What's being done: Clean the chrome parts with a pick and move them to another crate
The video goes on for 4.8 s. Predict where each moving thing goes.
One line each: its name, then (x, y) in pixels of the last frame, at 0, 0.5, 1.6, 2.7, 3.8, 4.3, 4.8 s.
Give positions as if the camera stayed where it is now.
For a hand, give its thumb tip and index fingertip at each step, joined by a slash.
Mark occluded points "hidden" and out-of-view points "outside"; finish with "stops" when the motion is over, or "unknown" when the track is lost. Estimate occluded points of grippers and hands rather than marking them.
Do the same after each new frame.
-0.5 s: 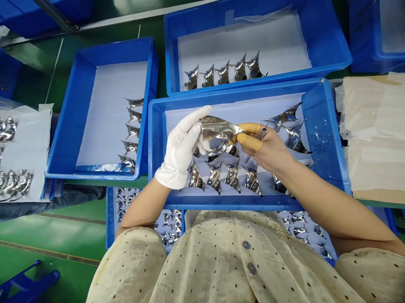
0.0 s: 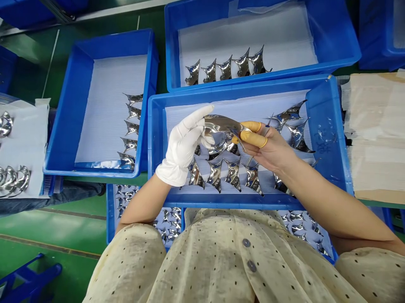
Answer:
curved chrome part: (221, 128) (226, 145) (223, 141) (220, 144) (220, 142) (226, 142) (222, 142)
thin blue-handled pick: (264, 132) (261, 137) (263, 142) (251, 153) (251, 154) (247, 141) (244, 145)
left hand: (204, 125)/(212, 108) (227, 144)/(226, 137) (219, 139)/(222, 131) (221, 142)/(223, 139) (222, 141)/(225, 137) (226, 137)/(224, 145) (227, 139)/(224, 145)
right hand: (236, 134)/(235, 137) (230, 144)/(228, 139) (233, 151)/(225, 132) (236, 151)/(222, 136) (234, 149)/(222, 139) (241, 142)/(238, 137) (232, 152)/(233, 148)

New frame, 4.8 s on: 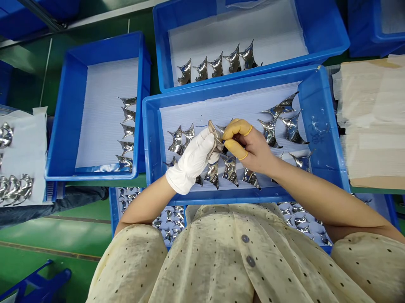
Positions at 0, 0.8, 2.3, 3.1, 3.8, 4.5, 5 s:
curved chrome part: (216, 138) (198, 131) (129, 87) stops
curved chrome part: hidden (225, 137) (225, 137) (225, 134) (217, 135) (217, 141) (221, 138)
thin blue-handled pick: (234, 139) (250, 134) (205, 105) (252, 125) (247, 133) (247, 134) (251, 125)
left hand: (217, 134)/(216, 141) (205, 113)/(205, 129) (150, 115)/(157, 120) (225, 135)/(221, 131) (230, 150)/(215, 140) (213, 129)/(213, 139) (215, 129)/(213, 146)
right hand: (223, 147)/(225, 143) (227, 147)/(226, 132) (198, 116)/(202, 113) (223, 131)/(220, 125) (221, 131)/(220, 131) (224, 136)/(221, 127) (231, 118)/(222, 121)

